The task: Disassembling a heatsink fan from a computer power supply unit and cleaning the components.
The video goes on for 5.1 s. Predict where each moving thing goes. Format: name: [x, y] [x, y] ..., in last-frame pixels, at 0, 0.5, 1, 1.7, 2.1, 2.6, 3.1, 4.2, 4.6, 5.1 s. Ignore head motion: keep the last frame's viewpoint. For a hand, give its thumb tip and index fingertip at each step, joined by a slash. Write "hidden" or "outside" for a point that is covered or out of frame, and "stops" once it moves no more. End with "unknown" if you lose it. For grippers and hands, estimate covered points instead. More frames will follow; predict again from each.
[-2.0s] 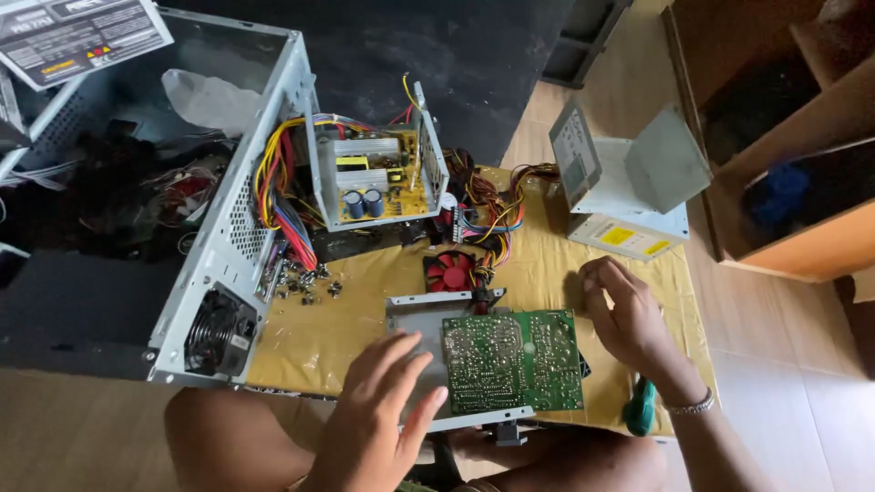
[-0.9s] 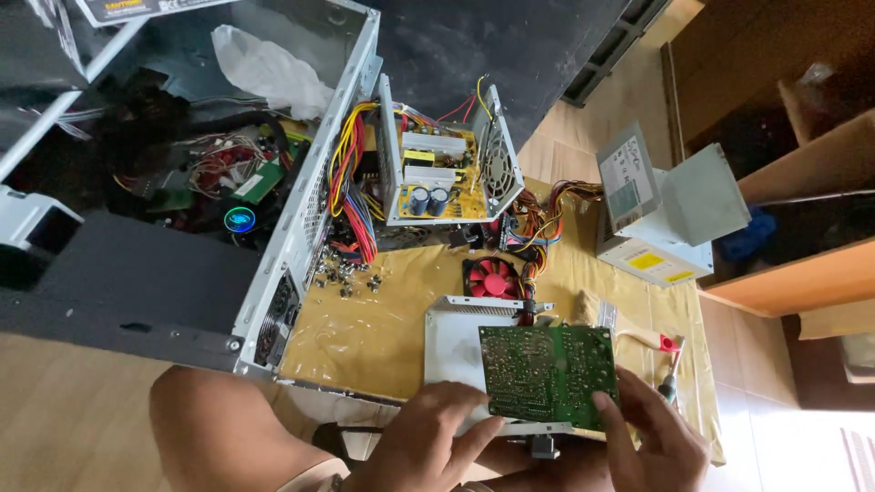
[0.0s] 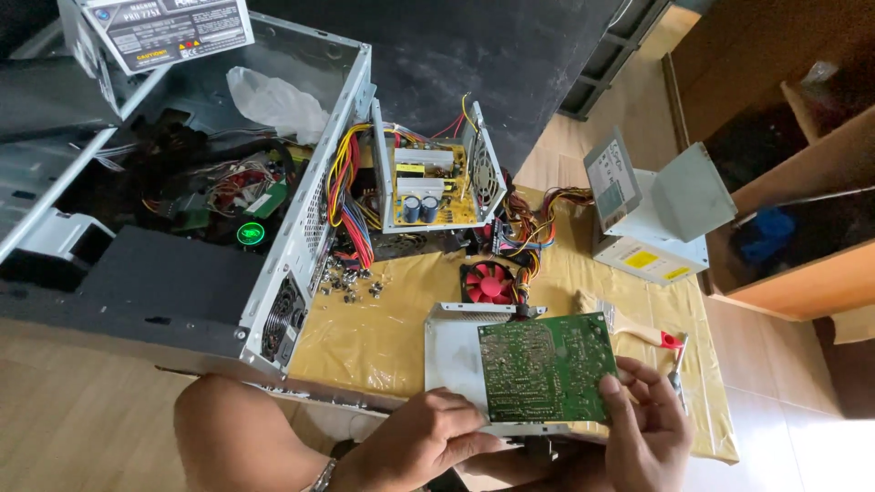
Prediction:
green and brown circuit board with heatsinks: [547, 369] [513, 363] [481, 350] [471, 352] [472, 354] [469, 352] [460, 353] [460, 351] [453, 361] [451, 362]
black cooling fan: [589, 371] [589, 371] [589, 371] [589, 371] [589, 371] [589, 371] [589, 371] [624, 394] [601, 384] [597, 379]
left hand: [497, 447]/[464, 444] [473, 393]/[493, 378] [459, 352]/[473, 340] [441, 375]/[442, 343] [438, 377]/[444, 358] [442, 384]/[440, 349] [427, 381]/[434, 354] [424, 374]/[420, 341] [411, 386]/[410, 353] [416, 371]/[399, 350]
right hand: [608, 382]/[618, 363] [503, 410]/[523, 373] [441, 423]/[442, 393] [543, 433]/[552, 407] [542, 429]/[555, 394] [545, 424]/[550, 389] [592, 408]/[581, 374] [604, 390]/[634, 365] [586, 385]/[597, 351] [552, 376]/[546, 357]

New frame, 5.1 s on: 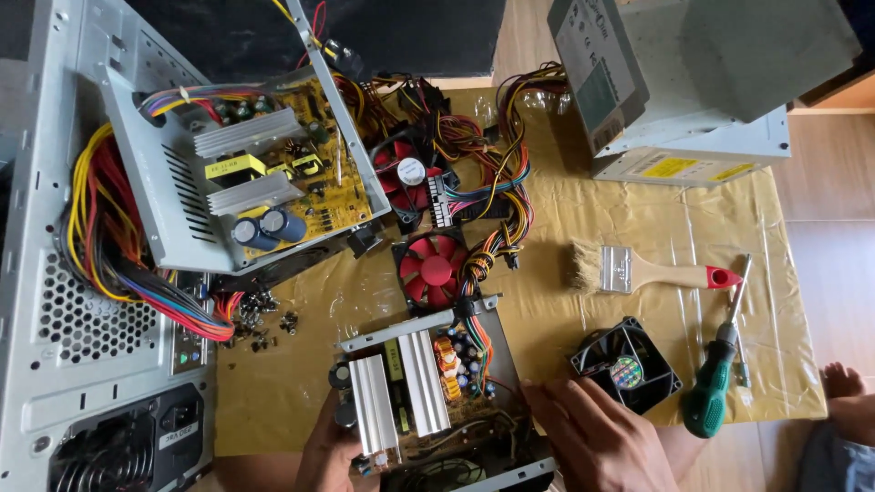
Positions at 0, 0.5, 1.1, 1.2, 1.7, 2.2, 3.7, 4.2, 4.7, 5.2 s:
green and brown circuit board with heatsinks: [413, 394] [409, 396] [427, 397] [428, 401] [430, 397] [432, 386] [444, 382] [444, 372] [463, 375] [455, 364]
left hand: [366, 424]/[357, 374] [361, 427]/[351, 383] [369, 433]/[358, 381] [365, 437]/[354, 389] [373, 434]/[358, 382] [384, 411]/[372, 364] [391, 412]/[364, 366] [380, 392]/[371, 394] [397, 395]/[388, 392] [400, 395]/[398, 377]
right hand: [541, 411]/[530, 385] [540, 418]/[515, 402] [538, 417]/[524, 417] [535, 418]/[527, 426] [530, 405]/[529, 417] [533, 419]/[530, 415] [536, 356]/[512, 337] [525, 368]/[527, 347] [527, 343]/[530, 336] [795, 407]/[830, 385]

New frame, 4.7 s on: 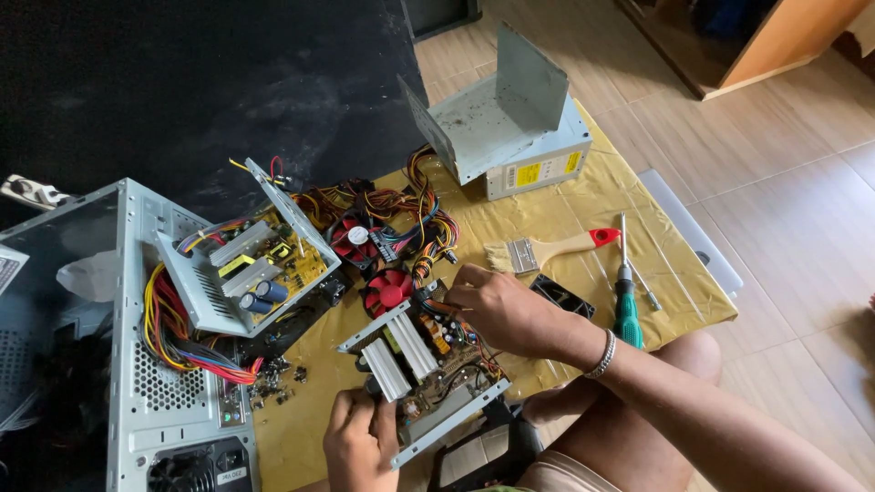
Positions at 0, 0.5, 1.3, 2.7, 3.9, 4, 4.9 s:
green and brown circuit board with heatsinks: [421, 361] [416, 357] [412, 363] [428, 362] [385, 384] [380, 387] [372, 406]
grey metal power supply base with socket: [433, 383] [433, 383] [421, 388] [433, 382] [408, 393] [407, 395] [394, 416]
wooden paintbrush with red tip: [548, 250] [548, 250] [548, 250] [548, 250] [548, 250] [548, 250] [463, 362]
left hand: [385, 398]/[382, 402] [378, 387]/[378, 379] [366, 390]/[359, 366] [379, 378]/[377, 360] [345, 412]/[346, 389] [345, 414]/[345, 387] outside/[351, 397]
right hand: [441, 312]/[449, 311] [596, 283]/[601, 259] [651, 282]/[635, 268] [634, 282]/[629, 275] [568, 273]/[561, 242] [558, 269]/[563, 250] [429, 376]/[436, 352]

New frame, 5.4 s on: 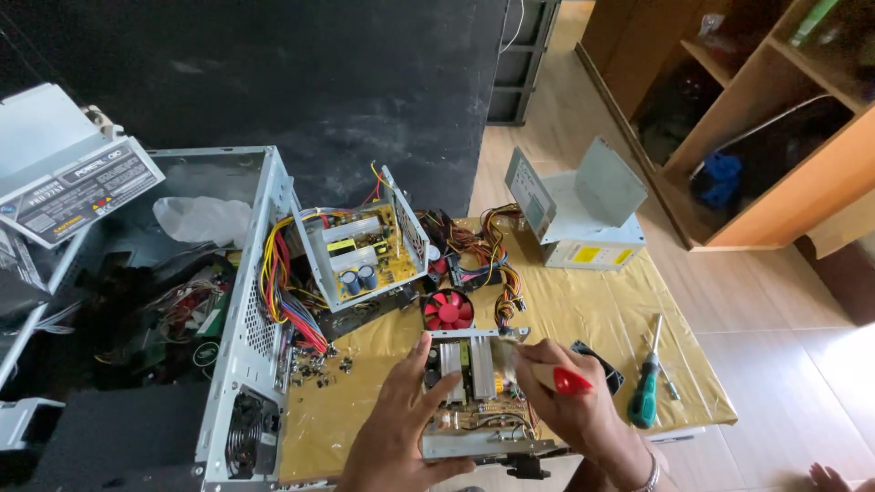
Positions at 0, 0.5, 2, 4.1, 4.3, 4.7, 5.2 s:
green and brown circuit board with heatsinks: [474, 381] [471, 382] [472, 384] [469, 361] [466, 370] [468, 388] [463, 392]
grey metal power supply base with socket: [481, 399] [477, 400] [480, 402] [477, 362] [475, 376] [472, 402] [465, 407]
wooden paintbrush with red tip: [536, 369] [532, 385] [541, 397] hidden [554, 378] [542, 360] [535, 351]
left hand: [476, 463]/[461, 371] [474, 464]/[457, 374] [476, 466]/[461, 375] [458, 404]/[455, 367] [462, 423]/[451, 369] [453, 478]/[456, 373] [452, 469]/[434, 361]
right hand: [515, 364]/[523, 364] [502, 382]/[533, 401] [520, 383]/[534, 395] unknown

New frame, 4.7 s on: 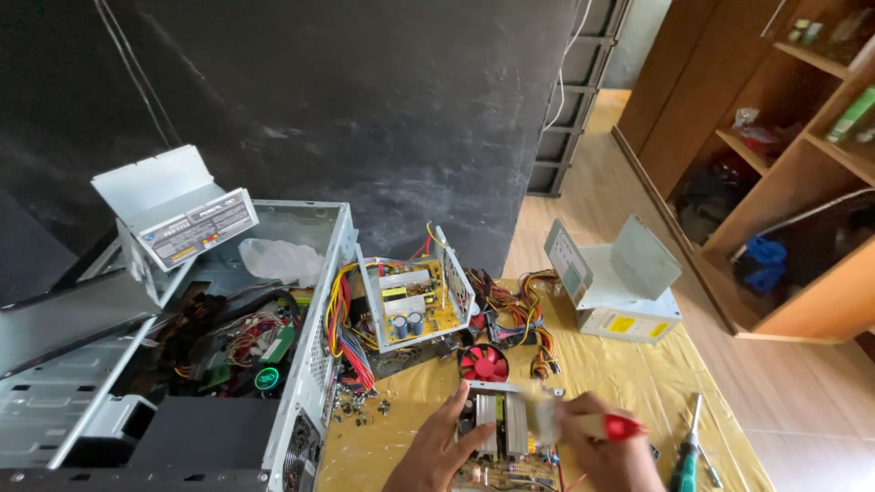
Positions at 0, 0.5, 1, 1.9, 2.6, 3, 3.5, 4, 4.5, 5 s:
green and brown circuit board with heatsinks: [506, 437] [501, 441] [495, 440] [483, 462] [499, 430] [515, 418] [515, 417] [512, 419] [510, 433] [522, 445]
grey metal power supply base with socket: [510, 451] [504, 455] [503, 456] [497, 481] [506, 448] [535, 442] [531, 439] [528, 441] [520, 457] [529, 469]
wooden paintbrush with red tip: [577, 422] [570, 410] [534, 402] [468, 395] outside outside outside outside outside outside
left hand: outside/[495, 421] outside/[474, 408] outside/[468, 407] outside/[438, 399] outside [510, 467]/[513, 488] [502, 459]/[507, 482] [498, 457]/[501, 482] outside outside
right hand: [560, 420]/[560, 425] [542, 405]/[556, 426] [516, 400]/[528, 422] [445, 401]/[468, 426] outside outside outside outside outside outside

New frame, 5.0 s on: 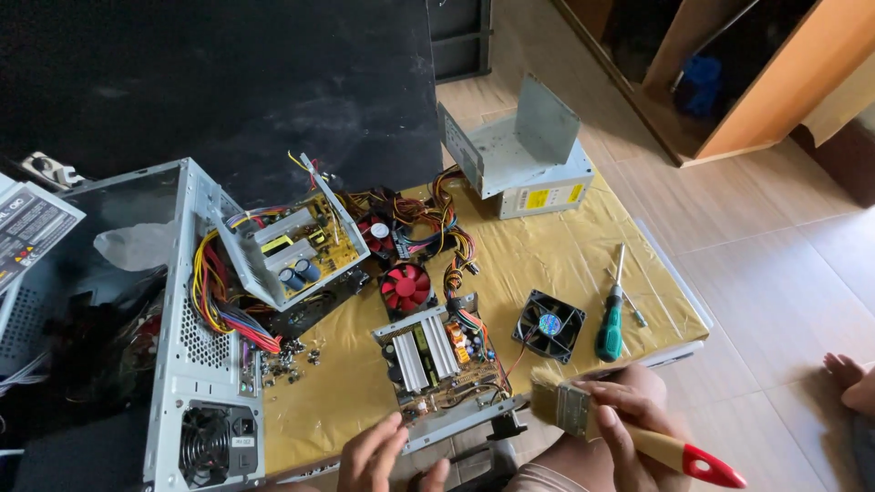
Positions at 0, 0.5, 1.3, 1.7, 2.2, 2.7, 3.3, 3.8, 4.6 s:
green and brown circuit board with heatsinks: [437, 358] [439, 349] [423, 326] [415, 319] [417, 322] [416, 319] [415, 314] [413, 325] [431, 353]
grey metal power supply base with socket: [448, 379] [451, 364] [451, 344] [442, 337] [446, 347] [447, 339] [443, 333] [443, 344] [444, 369]
wooden paintbrush with red tip: [622, 430] [640, 432] [526, 409] [583, 398] [588, 375] [566, 388] [541, 402] [595, 419] [576, 253]
left hand: [445, 455]/[411, 425] [498, 419]/[477, 374] [478, 370]/[461, 328] [478, 364]/[457, 327] [483, 373]/[461, 330] [484, 365]/[461, 324] [483, 362]/[459, 319] [478, 361]/[458, 324] [487, 421]/[472, 392]
right hand: [598, 405]/[588, 392] [618, 404]/[606, 395] [584, 401]/[526, 406] [539, 419]/[519, 404] [538, 375]/[525, 355] [617, 470]/[561, 456] [528, 428]/[526, 421] [539, 405]/[533, 392] [562, 255]/[557, 245]

